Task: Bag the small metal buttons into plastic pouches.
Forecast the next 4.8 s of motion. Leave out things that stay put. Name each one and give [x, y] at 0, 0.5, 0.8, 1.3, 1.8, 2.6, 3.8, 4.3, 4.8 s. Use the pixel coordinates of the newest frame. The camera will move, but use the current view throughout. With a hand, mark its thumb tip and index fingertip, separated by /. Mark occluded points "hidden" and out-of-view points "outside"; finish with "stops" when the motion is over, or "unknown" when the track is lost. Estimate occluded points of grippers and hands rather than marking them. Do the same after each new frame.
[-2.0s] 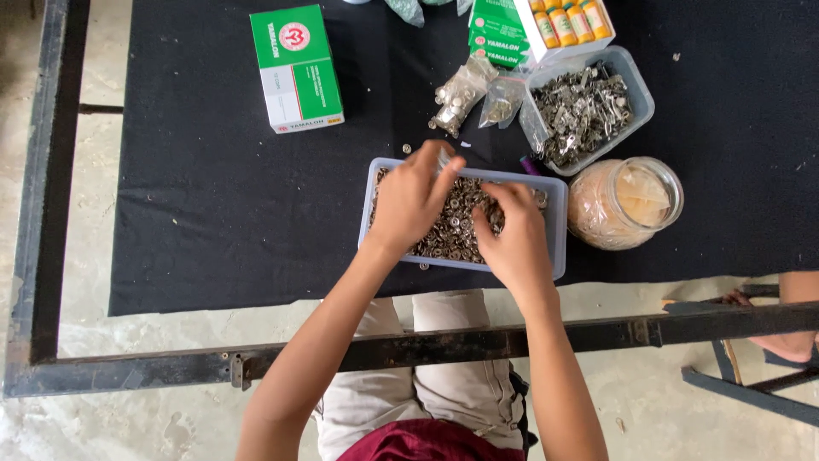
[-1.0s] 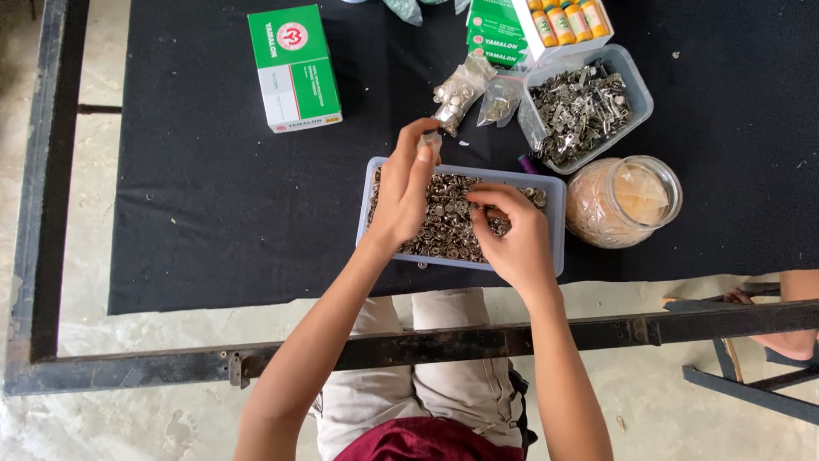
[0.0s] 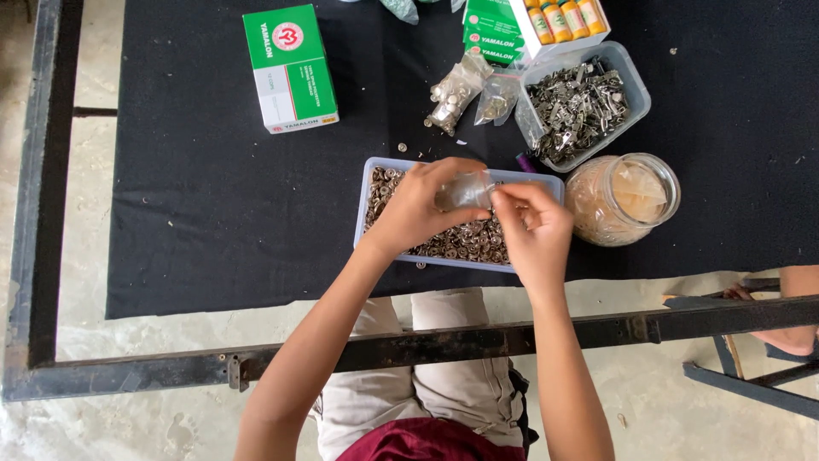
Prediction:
small clear plastic pouch: [466, 191] [450, 159] [456, 168] [459, 171] [468, 182] [448, 153] [464, 177] [464, 168] [458, 189]
left hand: [487, 214]/[486, 171] [460, 167]/[452, 154] [468, 175]/[460, 169] [468, 177]/[466, 166] [486, 201]/[484, 158] [451, 157]/[459, 145] [455, 162]/[449, 198] [462, 166]/[468, 178] [458, 204]/[470, 175]
right hand: [496, 195]/[498, 187] [468, 222]/[471, 216] [487, 207]/[478, 194] [471, 213]/[464, 206] [507, 195]/[507, 185] [484, 203]/[481, 194] [466, 209]/[469, 200] [482, 206]/[483, 194] [490, 205]/[482, 191]

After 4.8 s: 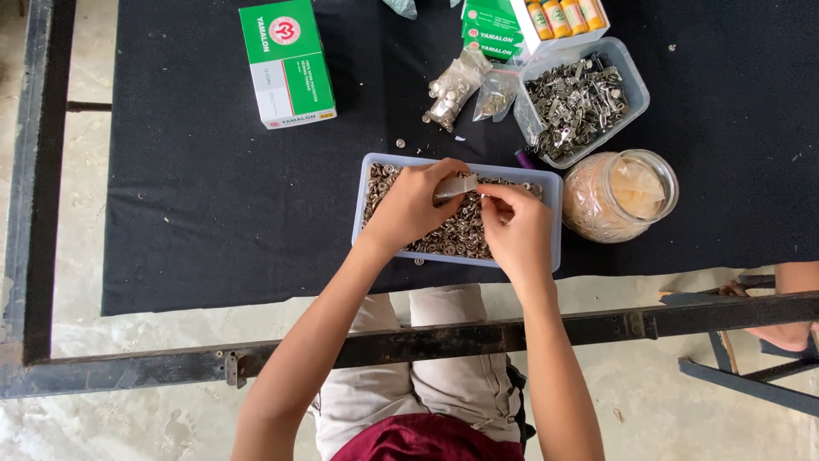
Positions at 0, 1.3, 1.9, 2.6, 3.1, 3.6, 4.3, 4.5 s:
left hand: [456, 200]/[469, 172] [462, 208]/[473, 188] [468, 216]/[476, 193] [465, 210]/[479, 188] [459, 213]/[475, 189] [472, 207]/[488, 186] [487, 208]/[488, 173] [490, 228]/[491, 174]
right hand: [488, 201]/[480, 188] [487, 207]/[481, 196] [483, 214]/[477, 201] [483, 205]/[478, 198] [479, 211]/[477, 198] [487, 204]/[482, 192] [503, 194]/[501, 180] [501, 196]/[500, 182]

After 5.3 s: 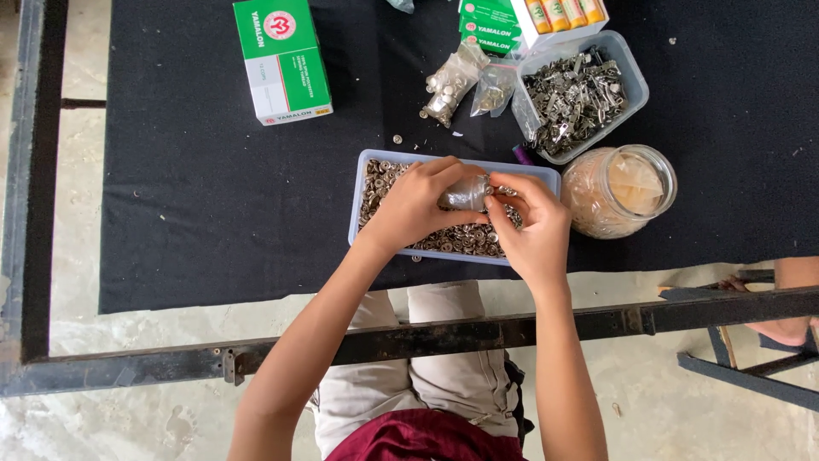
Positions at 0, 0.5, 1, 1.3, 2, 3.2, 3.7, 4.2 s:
small clear plastic pouch: [465, 195] [465, 194] [431, 156] [438, 163] [456, 172] [452, 195] [457, 196] [450, 188]
left hand: [488, 223]/[477, 182] [487, 222]/[484, 172] [453, 158]/[429, 147] [455, 168]/[436, 161] [467, 172]/[468, 175] [457, 199]/[472, 188] [463, 205]/[468, 191] [463, 186]/[465, 179]
right hand: [488, 198]/[492, 173] [503, 197]/[498, 169] [501, 193]/[498, 176] [499, 197]/[491, 176] [475, 201]/[474, 188] [506, 201]/[498, 191] [509, 197]/[488, 194] [484, 213]/[483, 202]

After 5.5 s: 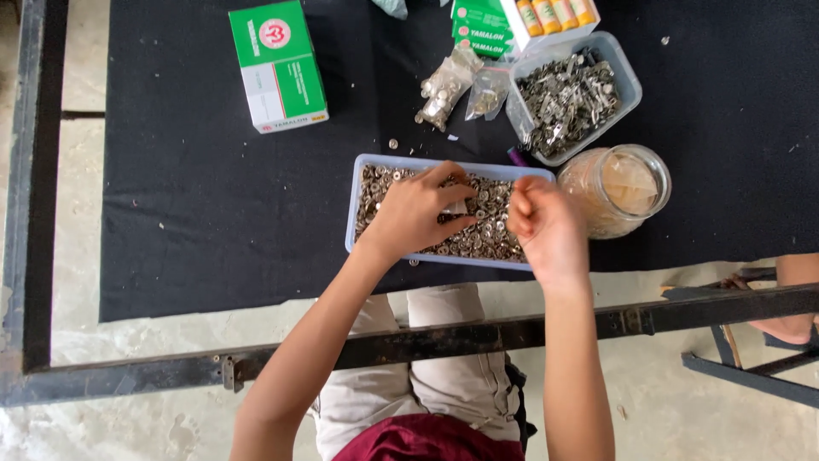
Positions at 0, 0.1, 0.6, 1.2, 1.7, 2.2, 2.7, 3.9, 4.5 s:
small clear plastic pouch: [454, 206] [454, 205] [451, 204] [457, 215] [454, 213] [451, 197] [453, 206] [443, 196] [390, 151]
left hand: [467, 219]/[471, 201] [463, 214]/[468, 199] [461, 206]/[465, 192] [471, 211]/[478, 204] [477, 207]/[480, 204] [457, 206]/[463, 181] [462, 206]/[472, 192] [453, 204]/[456, 185] [370, 145]/[395, 124]
right hand: [530, 197]/[520, 185] [509, 206]/[488, 198] [483, 226]/[485, 216] [480, 216]/[484, 213] [500, 204]/[492, 204] [492, 187]/[484, 184] [481, 203]/[483, 200] [538, 198]/[517, 199] [429, 237]/[401, 233]

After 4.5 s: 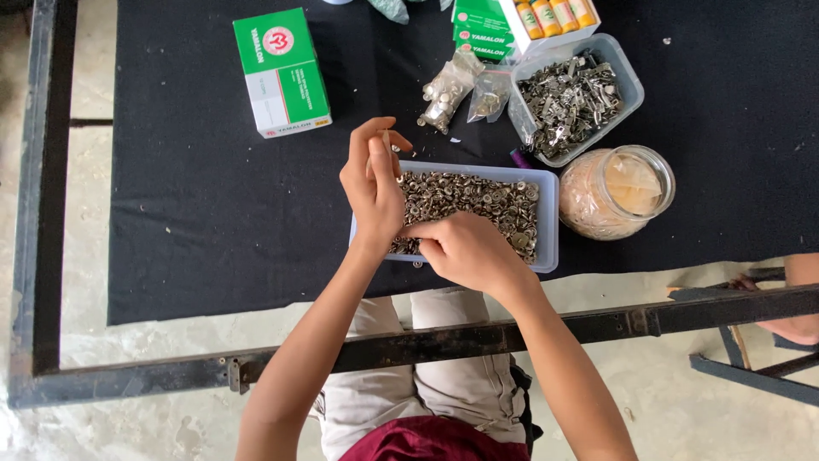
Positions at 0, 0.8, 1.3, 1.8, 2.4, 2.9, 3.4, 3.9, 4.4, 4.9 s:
small clear plastic pouch: [389, 149] [380, 161] [401, 154] [440, 201] [445, 216] [451, 203] [446, 196] [439, 190] stops
handful of small metal buttons: hidden hidden hidden hidden hidden hidden hidden [516, 197] [500, 199] [499, 201]
left hand: [370, 143]/[394, 122] [383, 141]/[403, 129] [416, 145]/[419, 129] [455, 211]/[457, 191] [479, 210]/[478, 200] [464, 214]/[466, 201] [458, 196]/[464, 188] [459, 190]/[467, 182] [463, 188]/[467, 180] [467, 183]/[472, 170]
right hand: [430, 234]/[402, 231] [436, 240]/[427, 231] [464, 214]/[461, 205] [474, 212]/[474, 210] [485, 193]/[456, 215] [529, 198]/[502, 184] [482, 220]/[480, 212] [530, 189]/[509, 184] [464, 195]/[467, 189] [490, 201]/[490, 182]

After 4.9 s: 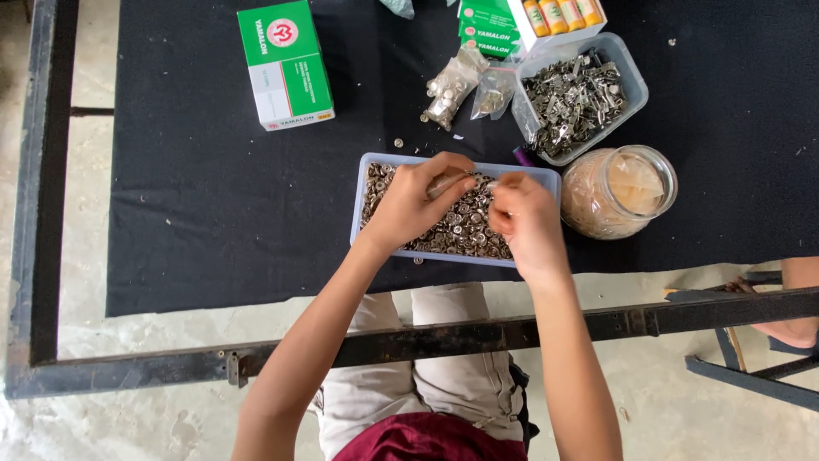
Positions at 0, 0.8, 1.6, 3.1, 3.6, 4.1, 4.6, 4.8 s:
small clear plastic pouch: [444, 184] [456, 188] [461, 195] [462, 199] [464, 197] [438, 169] [451, 175] [443, 167]
left hand: [471, 183]/[477, 170] [478, 203]/[481, 156] [476, 214]/[481, 159] [476, 220]/[481, 163] [477, 219]/[481, 163] [459, 171]/[448, 153] [465, 180]/[463, 168] [450, 164]/[453, 151]
right hand: [493, 202]/[494, 183] [508, 220]/[483, 176] [492, 202]/[478, 178] [510, 207]/[485, 172] [494, 199]/[482, 171] [479, 221]/[497, 194] [458, 214]/[475, 187] [481, 213]/[466, 174]

